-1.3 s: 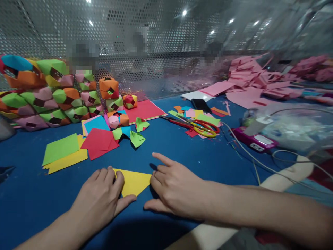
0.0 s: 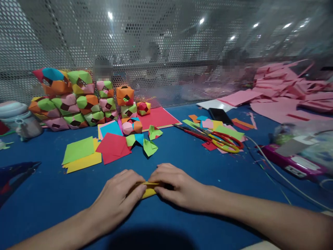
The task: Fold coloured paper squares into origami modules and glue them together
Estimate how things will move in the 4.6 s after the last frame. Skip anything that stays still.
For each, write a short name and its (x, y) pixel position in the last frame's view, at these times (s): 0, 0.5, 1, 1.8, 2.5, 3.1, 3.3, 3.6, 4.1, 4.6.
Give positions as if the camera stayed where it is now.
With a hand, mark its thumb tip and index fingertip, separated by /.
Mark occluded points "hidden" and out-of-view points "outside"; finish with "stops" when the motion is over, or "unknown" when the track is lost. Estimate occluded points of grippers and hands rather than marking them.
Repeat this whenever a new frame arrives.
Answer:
yellow origami paper square: (149, 189) (144, 188) (148, 192) (148, 191) (150, 201) (151, 200) (152, 195) (145, 182) (146, 182) (141, 176)
left hand: (144, 186)/(147, 189) (134, 176)/(138, 180) (136, 175)/(135, 174) (130, 190)/(139, 184) (135, 193)/(139, 198) (138, 195)/(139, 197) (139, 190)/(141, 187) (138, 179)/(143, 173) (142, 181)/(145, 169) (140, 175)/(139, 164)
right hand: (157, 188)/(149, 187) (150, 178)/(150, 155) (154, 179)/(150, 149) (156, 184)/(151, 178) (160, 190)/(155, 195) (164, 194)/(163, 197) (163, 183)/(156, 182) (155, 175)/(147, 164) (155, 172)/(150, 161) (154, 166)/(154, 154)

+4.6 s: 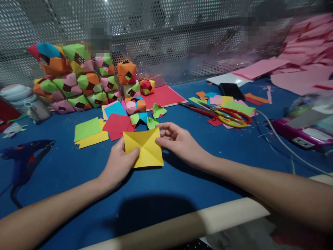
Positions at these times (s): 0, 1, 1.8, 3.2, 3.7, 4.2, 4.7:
yellow origami paper square: (144, 148) (146, 153) (155, 156) (152, 159) (157, 170) (151, 167) (152, 168)
left hand: (143, 147)/(141, 138) (146, 150)/(147, 141) (141, 142)/(143, 139) (148, 149)/(149, 147) (155, 158)/(155, 162) (152, 156)/(151, 160) (151, 155)/(150, 158)
right hand: (156, 139)/(156, 128) (155, 142)/(154, 131) (163, 144)/(150, 135) (154, 146)/(155, 130) (154, 150)/(158, 151) (156, 155)/(156, 153) (159, 153)/(156, 155)

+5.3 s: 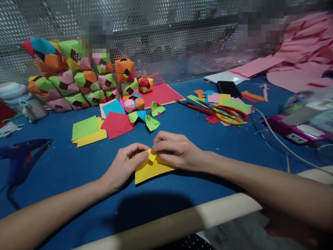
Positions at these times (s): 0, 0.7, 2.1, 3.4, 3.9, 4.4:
yellow origami paper square: (151, 167) (151, 162) (151, 158) stops
right hand: (160, 152)/(152, 156) (156, 151)/(151, 151) (150, 151)/(149, 150) (152, 155)/(152, 155) (155, 149)/(151, 153) (157, 147)/(151, 151)

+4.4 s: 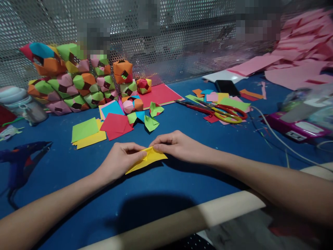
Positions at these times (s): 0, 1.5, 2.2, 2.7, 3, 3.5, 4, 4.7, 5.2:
yellow origami paper square: (149, 158) (148, 162) (150, 162) (146, 155) (146, 156) (148, 164) (148, 154) (150, 159) (153, 167)
left hand: (148, 153)/(149, 154) (146, 152)/(148, 157) (147, 152)/(148, 156) (146, 149)/(147, 150) (146, 150)/(147, 152) (146, 154)/(150, 155) (137, 145)/(146, 143) (144, 153)/(148, 152) (149, 159)/(150, 158)
right hand: (155, 147)/(150, 152) (152, 157)/(146, 153) (152, 151)/(147, 156) (154, 146)/(153, 153) (153, 147)/(151, 152) (151, 153)/(150, 156) (154, 146)/(152, 150) (155, 150)/(154, 155) (156, 156)/(155, 161)

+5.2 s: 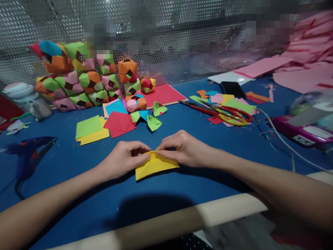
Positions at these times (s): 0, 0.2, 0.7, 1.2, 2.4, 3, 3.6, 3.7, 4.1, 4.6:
yellow origami paper square: (155, 165) (153, 165) (137, 150) (127, 137) (127, 145) (128, 145) (128, 145) stops
left hand: (151, 157)/(153, 156) (152, 155)/(153, 158) (135, 143)/(131, 147) (123, 139)/(118, 140) (126, 142)/(125, 140) (125, 142)/(124, 139) (126, 142)/(125, 140) stops
right hand: (158, 154)/(157, 159) (156, 154)/(155, 159) (138, 139)/(137, 136) (128, 134)/(132, 133) (133, 141)/(129, 142) (131, 140)/(130, 140) (126, 139)/(128, 137) (126, 139)/(128, 138) (128, 137)/(130, 138) (128, 137)/(128, 138)

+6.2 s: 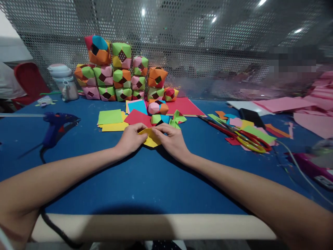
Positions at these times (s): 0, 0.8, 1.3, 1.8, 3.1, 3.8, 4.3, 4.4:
right hand: (154, 129)/(149, 131) (156, 132)/(158, 131) (154, 130)/(152, 130) (153, 129)/(152, 131) (154, 129)/(156, 134) (153, 129)/(155, 135) (151, 134)/(154, 136) (151, 133)/(153, 133)

